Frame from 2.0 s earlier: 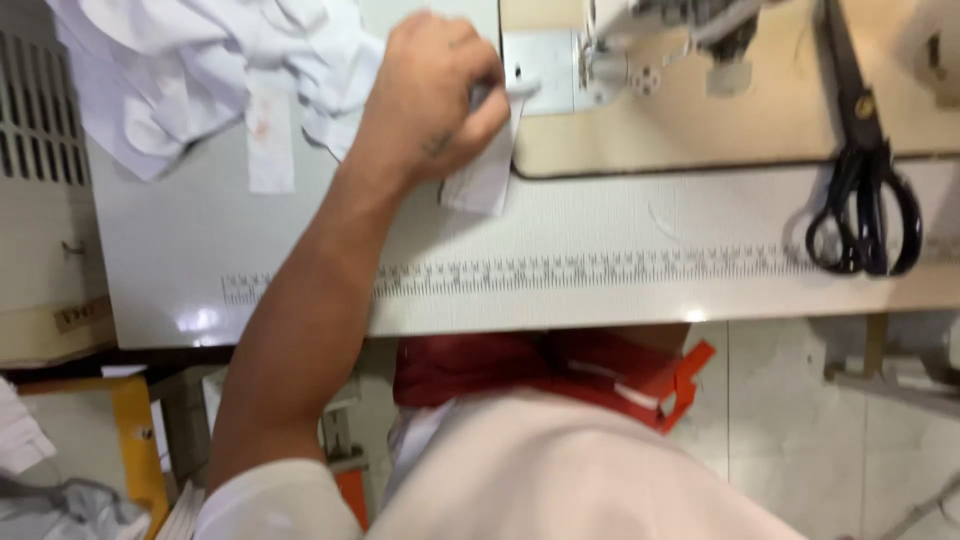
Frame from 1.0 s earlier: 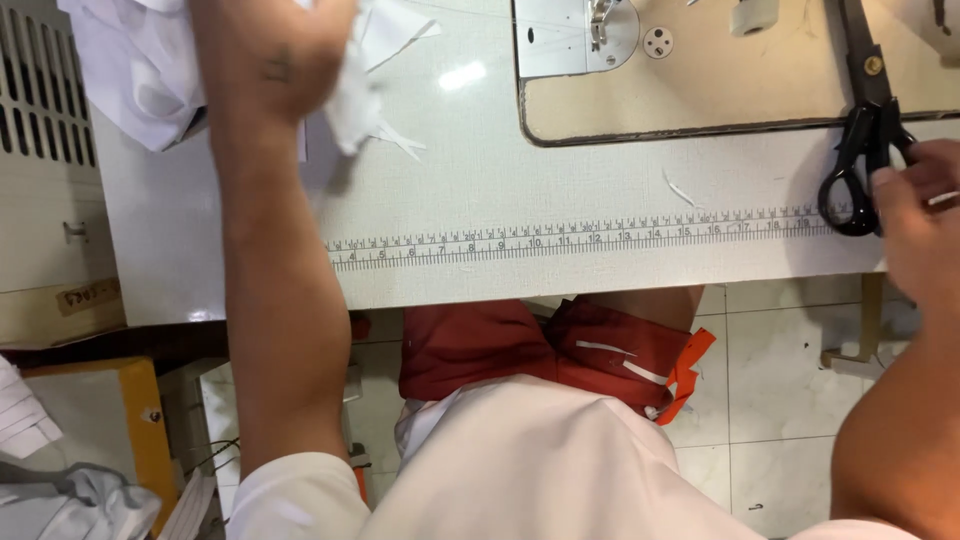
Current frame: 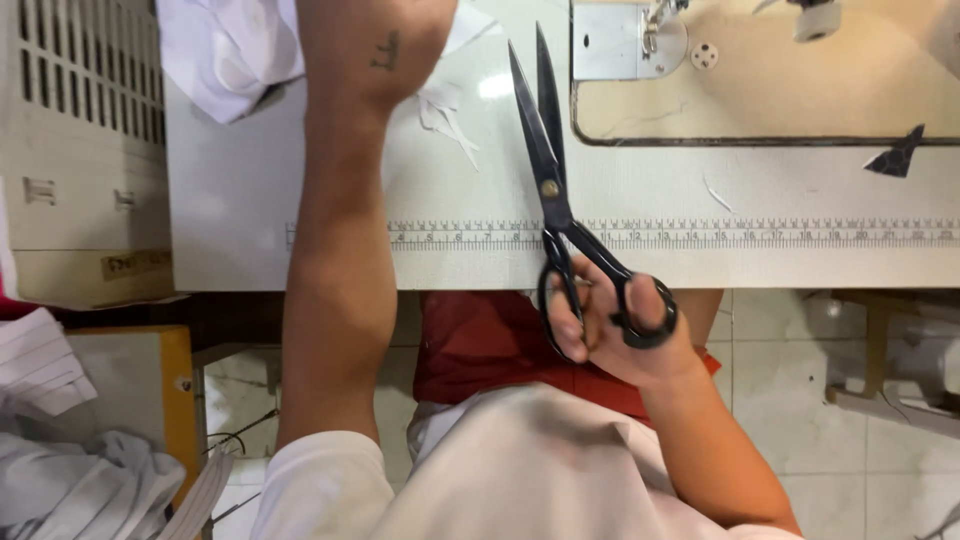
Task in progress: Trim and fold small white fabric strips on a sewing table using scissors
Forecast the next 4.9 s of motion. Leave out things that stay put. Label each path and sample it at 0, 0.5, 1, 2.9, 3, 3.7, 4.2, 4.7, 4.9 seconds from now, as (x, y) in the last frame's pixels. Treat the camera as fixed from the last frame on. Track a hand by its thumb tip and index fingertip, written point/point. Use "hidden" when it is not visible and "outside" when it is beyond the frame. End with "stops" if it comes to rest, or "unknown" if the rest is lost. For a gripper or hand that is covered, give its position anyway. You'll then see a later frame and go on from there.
black tailor's scissors: (554, 204) (526, 207) (516, 148) (690, 324) (669, 324) (624, 285) (588, 260) (570, 251) (566, 249)
stitched white fabric strip: (462, 27) (457, 28) (464, 12) hidden (464, 82) (537, 197) stops
left hand: (411, 38)/(385, 50) (408, 20)/(379, 39) outside/(402, 6) unknown
right hand: (646, 285)/(555, 288) (618, 284)/(535, 289) (589, 215)/(522, 226) (721, 381)/(662, 329) (704, 381)/(642, 323) (684, 402)/(628, 388) (637, 378)/(623, 369) (618, 370)/(610, 357) (613, 368)/(608, 353)

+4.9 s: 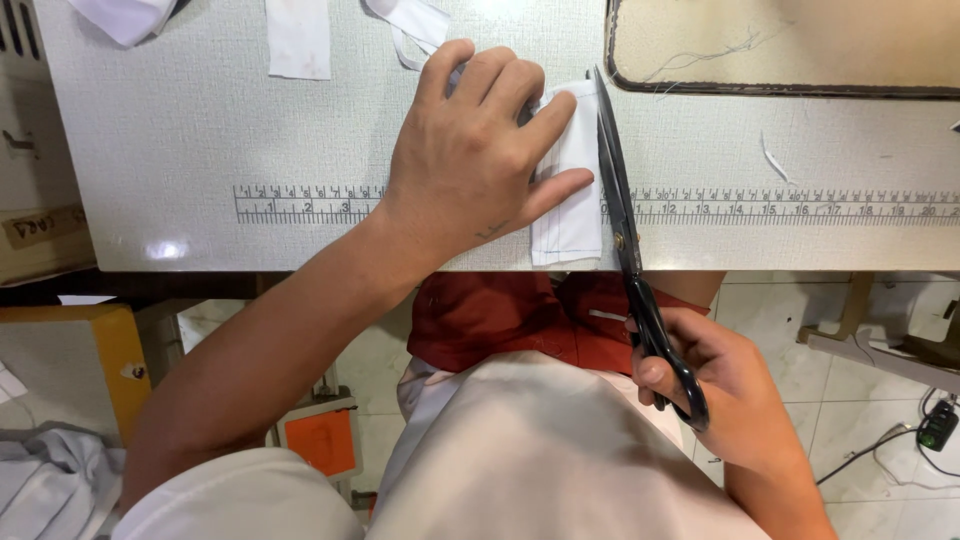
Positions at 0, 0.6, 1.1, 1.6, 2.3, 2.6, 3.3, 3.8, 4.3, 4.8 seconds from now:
black tailor's scissors: (629, 258) (640, 254) (594, 294) (624, 296) (621, 307) (592, 290) (581, 256) (773, 188) (791, 118) (799, 123)
stitched white fabric strip: (567, 170) (564, 179) (543, 164) (576, 163) (588, 160) (595, 161) (595, 161) (611, 163) (651, 237) (684, 210)
left hand: (587, 176)/(556, 107) (514, 110)/(517, 70) (527, 112)/(518, 113) (557, 124)/(544, 80) (531, 92)/(514, 86) (524, 84)/(513, 93) (524, 87)/(515, 98) (628, 226)/(600, 214) (627, 232)/(652, 208) (668, 245)/(660, 157)
right hand: (643, 364)/(632, 337) (676, 367)/(644, 333) (673, 403)/(591, 369) (703, 407)/(641, 386) (704, 432)/(625, 388) (666, 397)/(613, 375) (627, 354)/(594, 338) (749, 291)/(794, 252) (811, 205)/(825, 159) (700, 215)/(698, 207)

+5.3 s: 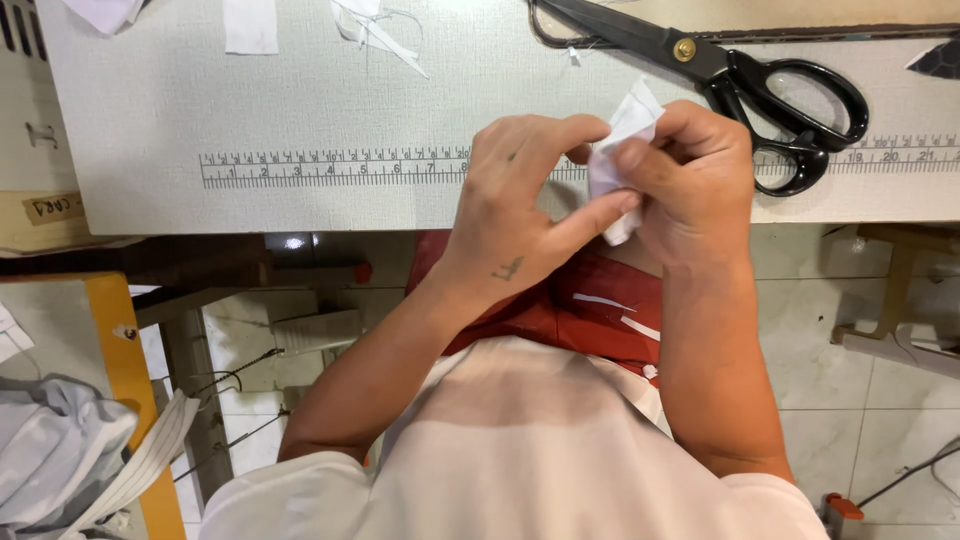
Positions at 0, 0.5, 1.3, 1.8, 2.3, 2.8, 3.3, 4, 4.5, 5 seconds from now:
stitched white fabric strip: (618, 158) (613, 136) (653, 119) (659, 135) (632, 120) (624, 124) (616, 132) (606, 148) (586, 151) (607, 179)
left hand: (623, 186)/(599, 141) (571, 138)/(594, 132) (583, 178)/(609, 121) (565, 152)/(580, 132) (556, 133)/(541, 106) (543, 135)/(537, 121) (524, 140)/(533, 125) (524, 156)/(528, 143) (517, 173)/(540, 161) (562, 169)/(564, 190)
right hand: (624, 145)/(633, 153) (664, 131)/(659, 123) (681, 125)/(700, 107) (710, 135)/(702, 113) (700, 124)/(725, 102) (697, 136)/(712, 118) (693, 138)/(692, 123) (680, 137)/(692, 107) (643, 133)/(647, 122) (667, 152)/(653, 141)

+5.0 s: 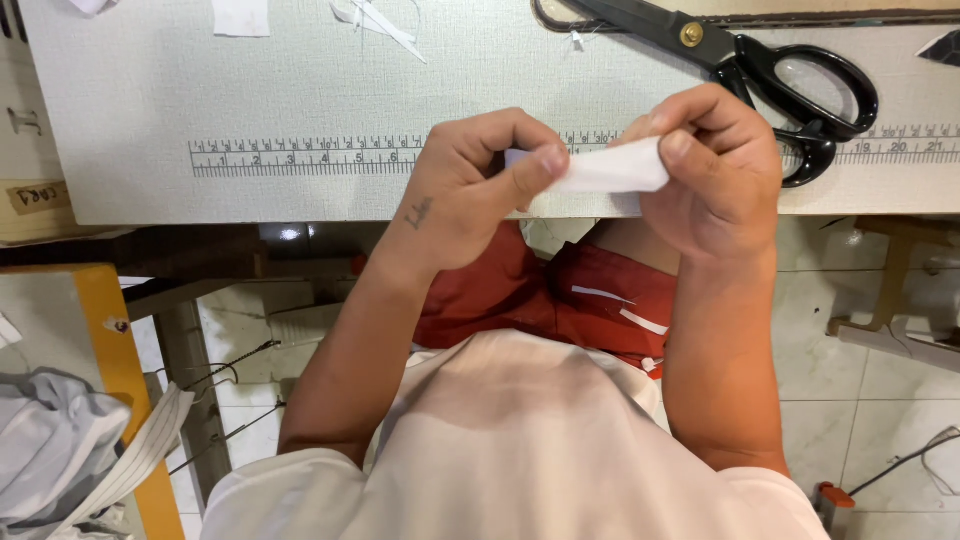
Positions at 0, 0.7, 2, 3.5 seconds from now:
stitched white fabric strip: (607, 166) (550, 186) (585, 172) (667, 163)
left hand: (562, 157)/(564, 178) (489, 185)/(505, 189) (518, 176)/(532, 176) (580, 215)/(593, 176)
right hand: (670, 139)/(655, 128) (595, 213)/(610, 203) (635, 179)/(660, 126) (737, 161)/(791, 81)

